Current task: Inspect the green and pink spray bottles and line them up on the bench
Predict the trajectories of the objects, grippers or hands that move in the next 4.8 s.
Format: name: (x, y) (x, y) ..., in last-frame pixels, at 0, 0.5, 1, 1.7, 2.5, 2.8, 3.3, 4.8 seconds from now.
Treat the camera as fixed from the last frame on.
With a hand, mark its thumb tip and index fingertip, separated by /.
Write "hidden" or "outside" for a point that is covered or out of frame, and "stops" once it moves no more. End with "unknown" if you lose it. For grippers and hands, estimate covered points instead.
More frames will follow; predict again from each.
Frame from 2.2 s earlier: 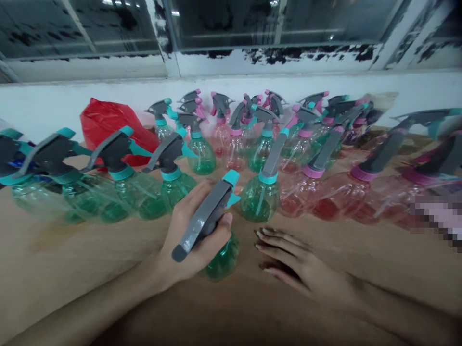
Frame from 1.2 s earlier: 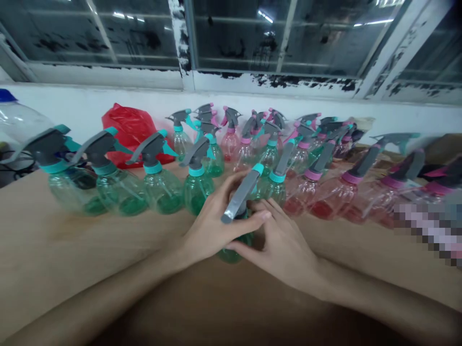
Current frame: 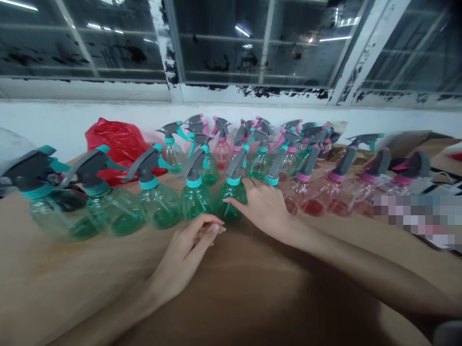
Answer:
green spray bottle with grey and teal trigger: (271, 182) (271, 182) (268, 186) (291, 242) (279, 218) stops
left hand: (216, 226)/(222, 229) (251, 216)/(253, 217) (271, 216)/(273, 217) (318, 233)/(302, 199) (282, 208)/(289, 192) (278, 210)/(288, 194) (282, 209)/(294, 193) (280, 208)/(288, 207)
right hand: (228, 198)/(241, 183) (281, 198)/(283, 190) (265, 197)/(273, 182) (284, 287)/(280, 241) (300, 267)/(282, 226) (298, 261)/(281, 232) stops

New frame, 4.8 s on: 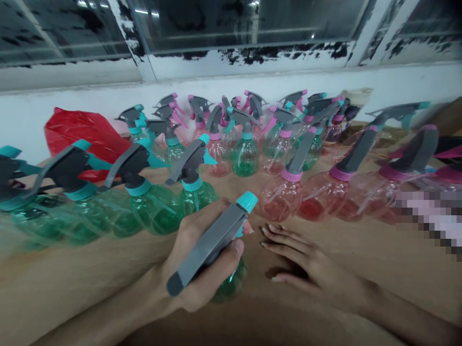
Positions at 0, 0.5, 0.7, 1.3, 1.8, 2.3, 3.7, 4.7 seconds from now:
left hand: (237, 238)/(250, 235) (237, 230)/(254, 219) (238, 231)/(252, 221) (238, 231)/(252, 221) (240, 237)/(258, 224) (237, 233)/(251, 222) (237, 233)/(256, 217) (237, 230)/(251, 224)

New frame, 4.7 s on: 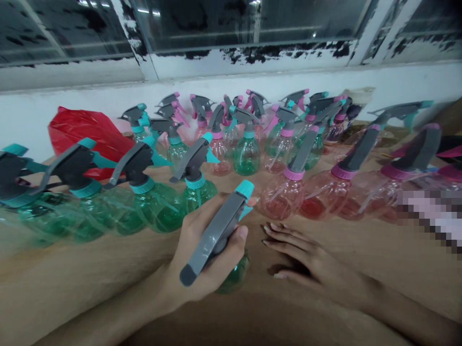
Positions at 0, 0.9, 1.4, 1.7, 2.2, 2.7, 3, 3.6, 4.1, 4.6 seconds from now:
green spray bottle with grey and teal trigger: (224, 249) (225, 249) (223, 246) (225, 249) (225, 249) (225, 250) (227, 247) (226, 245) (238, 234) (248, 216)
left hand: (241, 227)/(254, 221) (242, 225)/(255, 205) (243, 225)/(254, 209) (244, 227)/(259, 211) (244, 227)/(259, 212) (242, 227)/(258, 213) (251, 229)/(255, 226) (248, 231)/(258, 206) (261, 218)/(265, 200) (271, 222)/(250, 166)
right hand: (280, 276)/(263, 244) (280, 277)/(263, 245) (279, 276)/(263, 244) (280, 276)/(263, 244) (280, 277)/(263, 245) (279, 277)/(263, 245) (280, 276)/(263, 243) (279, 277)/(263, 245) (281, 274)/(267, 235) (246, 246)/(258, 220)

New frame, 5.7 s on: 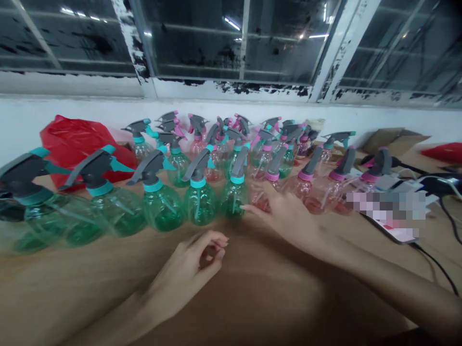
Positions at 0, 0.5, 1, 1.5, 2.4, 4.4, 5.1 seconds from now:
pink spray bottle with grey and pink trigger: (270, 183) (271, 182) (281, 206) (268, 240) (244, 230) stops
left hand: (219, 254)/(227, 249) (244, 237)/(250, 230) (261, 226)/(262, 211) (280, 234)/(278, 202) (250, 222)/(260, 205) (245, 227)/(261, 211) (249, 222)/(257, 218)
right hand: (246, 204)/(253, 184) (266, 191)/(275, 171) (274, 221)/(284, 200) (254, 283)/(265, 244) (270, 242)/(260, 227) (275, 255)/(262, 223) (274, 255)/(262, 222)

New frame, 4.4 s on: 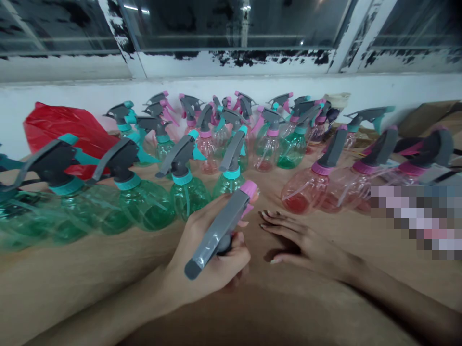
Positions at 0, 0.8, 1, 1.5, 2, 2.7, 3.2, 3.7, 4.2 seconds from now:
left hand: (235, 239)/(255, 220) (240, 232)/(250, 229) (238, 235)/(251, 230) (233, 242)/(252, 233) (237, 232)/(251, 197) (238, 234)/(255, 216) (237, 235)/(252, 221) (238, 238)/(238, 240) (236, 234)/(256, 225)

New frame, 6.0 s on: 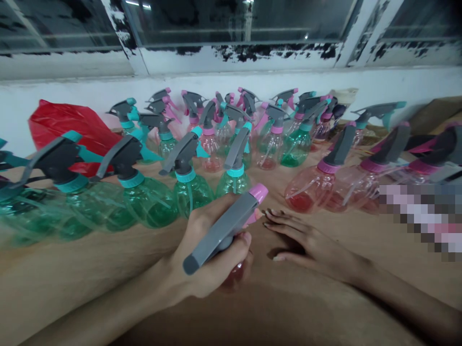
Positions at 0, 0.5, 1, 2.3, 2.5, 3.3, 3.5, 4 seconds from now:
pink spray bottle with grey and pink trigger: (229, 244) (230, 241) (230, 241) (229, 243) (229, 243) (231, 241) (243, 238) (302, 216)
left hand: (244, 233)/(249, 232) (241, 228)/(259, 222) (243, 228)/(256, 227) (242, 234)/(257, 224) (241, 233)/(252, 231) (246, 226)/(253, 227) (256, 221)/(261, 221) (317, 198)/(308, 180)
right hand: (279, 259)/(265, 224) (278, 259)/(265, 225) (278, 259)/(265, 225) (278, 259)/(265, 226) (279, 260)/(264, 226) (278, 268)/(263, 223) (277, 285)/(262, 225) (287, 262)/(290, 208)

